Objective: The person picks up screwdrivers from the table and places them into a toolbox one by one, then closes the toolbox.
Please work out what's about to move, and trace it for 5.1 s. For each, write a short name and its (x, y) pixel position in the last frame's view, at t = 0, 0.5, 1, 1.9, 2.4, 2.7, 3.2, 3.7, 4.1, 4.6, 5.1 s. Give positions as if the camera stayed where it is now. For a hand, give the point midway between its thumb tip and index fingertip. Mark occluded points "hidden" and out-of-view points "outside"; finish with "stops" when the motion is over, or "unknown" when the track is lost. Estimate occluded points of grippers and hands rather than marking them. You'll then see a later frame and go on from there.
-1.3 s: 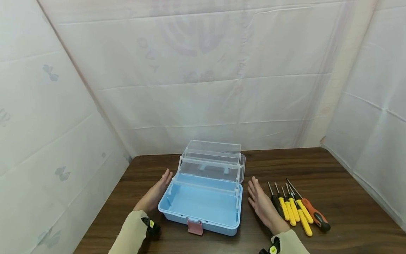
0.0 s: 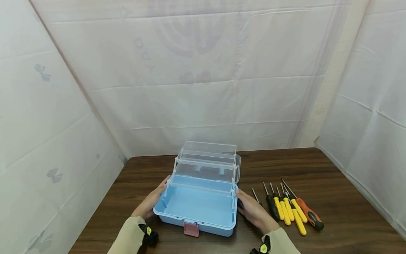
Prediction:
light blue toolbox with clear trays: (200, 194) (201, 195) (204, 196) (206, 197) (207, 197) (207, 198) (211, 197) stops

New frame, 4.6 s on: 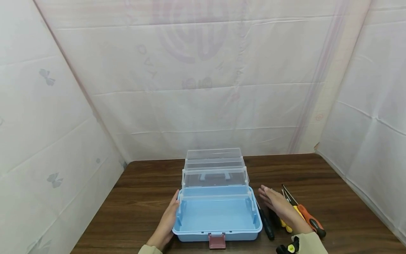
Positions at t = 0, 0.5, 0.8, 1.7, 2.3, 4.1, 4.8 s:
right hand: (258, 188) (278, 187) (286, 189) (298, 201) (301, 211) unknown

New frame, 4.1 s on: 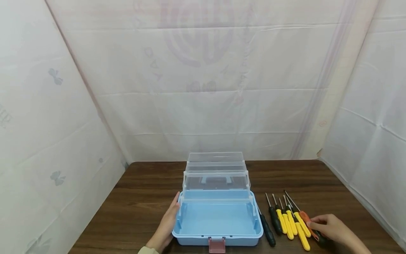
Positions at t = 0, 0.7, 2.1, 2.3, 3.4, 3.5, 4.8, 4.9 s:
orange and black screwdriver: hidden (306, 218) (305, 211) (302, 209) (290, 200) (289, 200) (264, 197) (261, 197)

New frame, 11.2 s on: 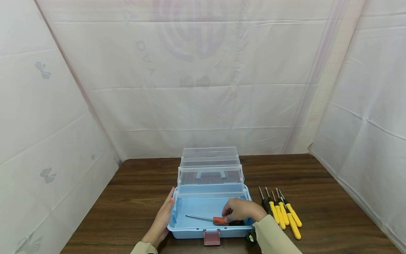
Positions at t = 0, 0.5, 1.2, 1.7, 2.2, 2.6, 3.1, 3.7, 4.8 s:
right hand: (219, 223) (219, 218) (220, 210) (225, 205) (237, 198) (248, 196) (263, 196) (279, 198) (286, 203)

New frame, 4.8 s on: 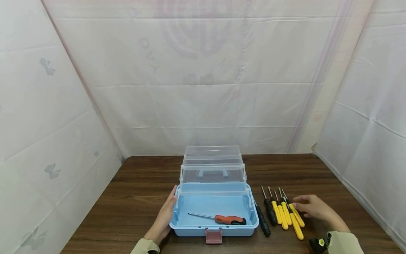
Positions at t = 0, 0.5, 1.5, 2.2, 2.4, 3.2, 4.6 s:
yellow and black screwdriver: (292, 208) (292, 208) (294, 209) (295, 208) (295, 208) (296, 208) (290, 198)

